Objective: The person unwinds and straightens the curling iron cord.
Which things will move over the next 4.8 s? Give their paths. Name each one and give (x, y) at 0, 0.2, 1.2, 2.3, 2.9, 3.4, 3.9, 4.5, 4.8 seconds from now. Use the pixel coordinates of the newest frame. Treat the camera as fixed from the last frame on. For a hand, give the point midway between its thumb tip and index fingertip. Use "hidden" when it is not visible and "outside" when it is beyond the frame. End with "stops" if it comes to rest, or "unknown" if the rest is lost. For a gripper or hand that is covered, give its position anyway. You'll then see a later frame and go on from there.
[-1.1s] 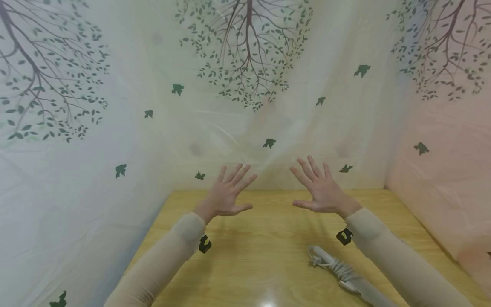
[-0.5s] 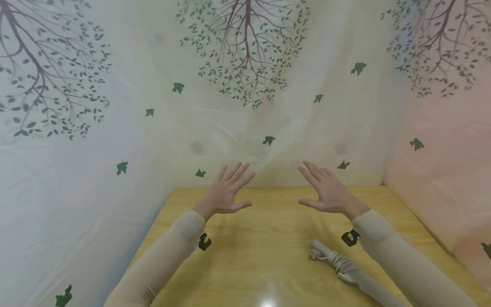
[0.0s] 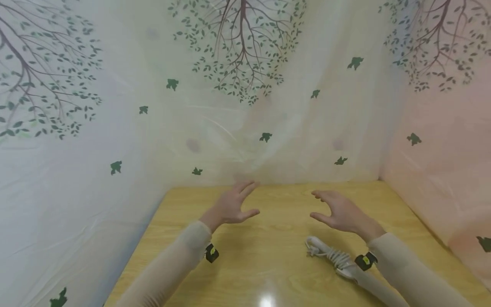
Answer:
white curling iron with cord: (349, 267) (349, 267) (349, 267) (345, 263) (342, 242) (320, 223) (299, 217) (285, 213) (280, 211)
left hand: (260, 197) (265, 201) (272, 220) (274, 223) (273, 224) (265, 213) (261, 212) (253, 210) (248, 210)
right hand: (312, 204) (319, 216) (341, 264) (354, 272) (352, 252) (328, 230) (308, 224) (295, 219) (291, 218)

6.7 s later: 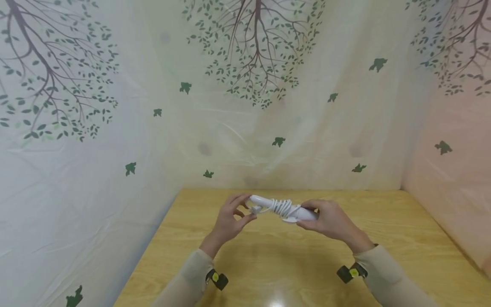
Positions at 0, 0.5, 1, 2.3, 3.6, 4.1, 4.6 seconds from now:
white curling iron with cord: (289, 211) (290, 209) (290, 211) (289, 214) (288, 218) stops
left hand: (255, 206) (255, 205) (255, 207) (252, 209) (255, 218) (253, 217) (254, 221)
right hand: (299, 216) (299, 215) (300, 216) (299, 220) (299, 224) stops

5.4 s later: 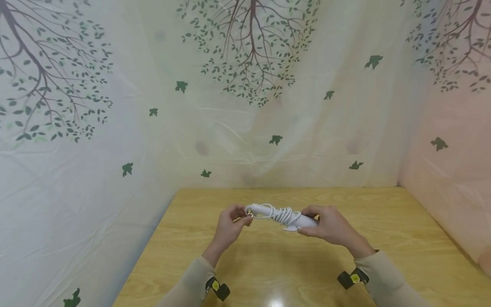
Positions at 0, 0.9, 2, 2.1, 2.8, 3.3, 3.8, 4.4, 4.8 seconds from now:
white curling iron with cord: (289, 218) (290, 221) (286, 226) (286, 228) (286, 235) (287, 235) (289, 235) (294, 234) (297, 230)
left hand: (251, 215) (246, 212) (268, 209) (270, 212) (278, 225) (277, 225) (276, 222) (264, 217) (257, 217)
right hand: (299, 225) (300, 226) (296, 231) (296, 233) (297, 238) (297, 239) (299, 238) (304, 238) (309, 235)

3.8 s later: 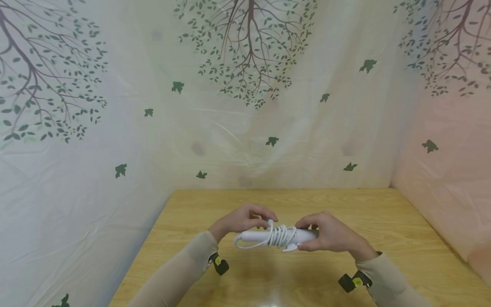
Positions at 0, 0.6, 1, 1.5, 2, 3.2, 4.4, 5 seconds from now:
white curling iron with cord: (286, 236) (291, 235) (294, 231) (298, 225) (300, 220) (294, 225) (289, 229) (290, 231)
left hand: (273, 223) (262, 218) (255, 218) (244, 225) (243, 231) (256, 233) (265, 218) (262, 223)
right hand: (296, 239) (301, 238) (306, 235) (309, 229) (311, 223) (305, 228) (299, 232) (301, 234)

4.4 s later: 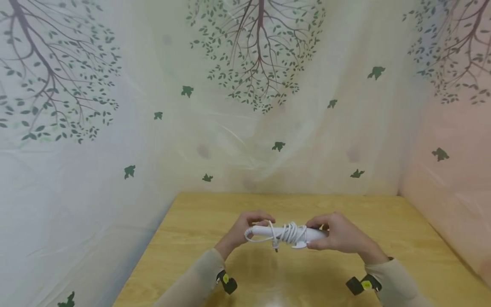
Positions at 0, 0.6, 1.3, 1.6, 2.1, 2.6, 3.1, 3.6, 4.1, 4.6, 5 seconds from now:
white curling iron with cord: (295, 234) (296, 236) (296, 241) (299, 243) (303, 238) (309, 227) (311, 217) (310, 215) (307, 221) (303, 230) (301, 241)
left hand: (271, 222) (268, 227) (260, 223) (257, 222) (257, 226) (256, 231) (259, 238) (259, 238) (261, 233) (259, 226) (257, 218)
right hand: (306, 238) (307, 240) (308, 244) (310, 246) (314, 242) (318, 232) (321, 223) (321, 221) (319, 227) (315, 235) (313, 245)

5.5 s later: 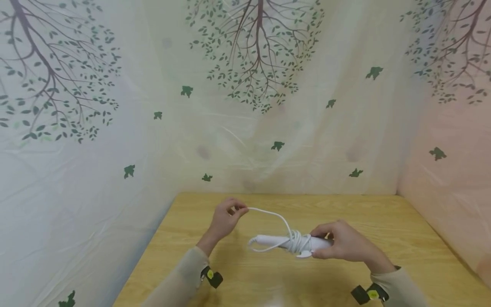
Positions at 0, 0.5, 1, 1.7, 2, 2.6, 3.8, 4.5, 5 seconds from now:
white curling iron with cord: (300, 243) (307, 237) (314, 226) (316, 219) (314, 219) (306, 223) (295, 233) (297, 233) (300, 238)
left hand: (248, 209) (241, 209) (239, 215) (240, 237) (246, 236) (270, 225) (298, 216) (296, 217) (291, 216)
right hand: (310, 246) (317, 240) (323, 230) (325, 225) (323, 226) (315, 228) (306, 236) (308, 237) (311, 240)

